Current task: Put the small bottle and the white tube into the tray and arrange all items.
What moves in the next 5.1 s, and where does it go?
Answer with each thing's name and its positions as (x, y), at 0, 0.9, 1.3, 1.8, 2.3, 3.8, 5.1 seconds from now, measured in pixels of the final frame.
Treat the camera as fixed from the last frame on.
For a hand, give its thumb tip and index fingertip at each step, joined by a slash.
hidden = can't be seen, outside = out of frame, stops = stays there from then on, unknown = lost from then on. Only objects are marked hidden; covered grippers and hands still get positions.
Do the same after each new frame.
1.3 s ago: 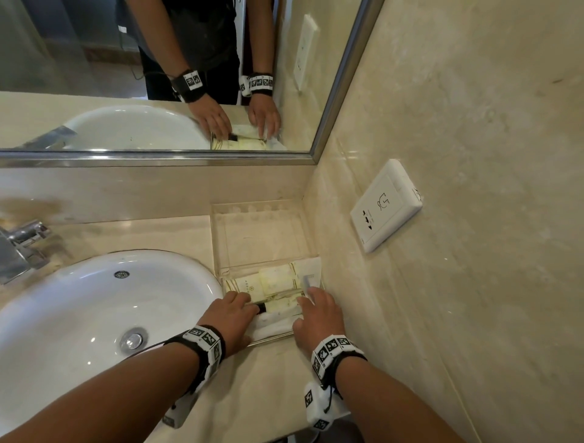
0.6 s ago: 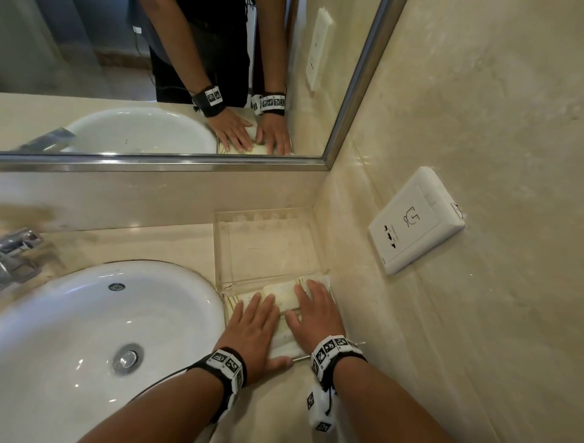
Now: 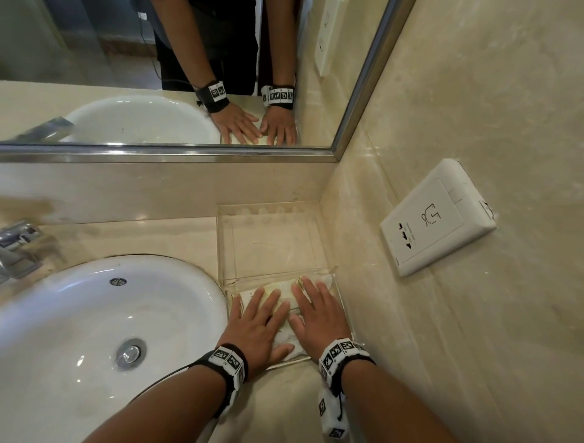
clear plastic toiletry tray: (286, 322) (286, 322) (286, 322) (286, 322) (286, 322) (285, 319) (283, 310)
left hand: (291, 344)/(280, 313) (295, 343)/(282, 303) (294, 343)/(289, 307) (287, 328)/(284, 302) (284, 326)/(284, 299) (249, 375)/(232, 315) (244, 356)/(230, 295)
right hand: (291, 317)/(296, 287) (286, 321)/(293, 290) (288, 316)/(292, 288) (289, 314)/(291, 287) (288, 314)/(291, 286) (319, 357)/(312, 368) (314, 339)/(303, 352)

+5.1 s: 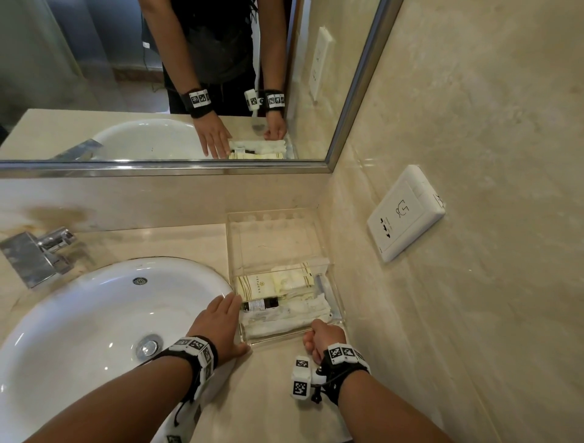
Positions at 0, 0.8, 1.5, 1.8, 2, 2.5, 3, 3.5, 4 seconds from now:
clear plastic toiletry tray: (287, 304) (284, 289) (284, 285) (283, 283) (282, 277) (278, 260) (276, 249) stops
left hand: (253, 342)/(239, 289) (251, 325)/(239, 277) (250, 326)/(246, 277) (250, 318)/(238, 264) (247, 312)/(238, 263) (242, 291)/(241, 258) (236, 281)/(238, 261) (235, 283)/(238, 264) (242, 279)/(243, 258)
right hand: (315, 329)/(305, 340) (311, 314)/(302, 326) (310, 311)/(300, 321) (308, 308)/(299, 318) (306, 303)/(297, 310) (301, 287)/(291, 294) (300, 276)/(291, 281) (297, 279)/(289, 278) (284, 280)/(283, 281)

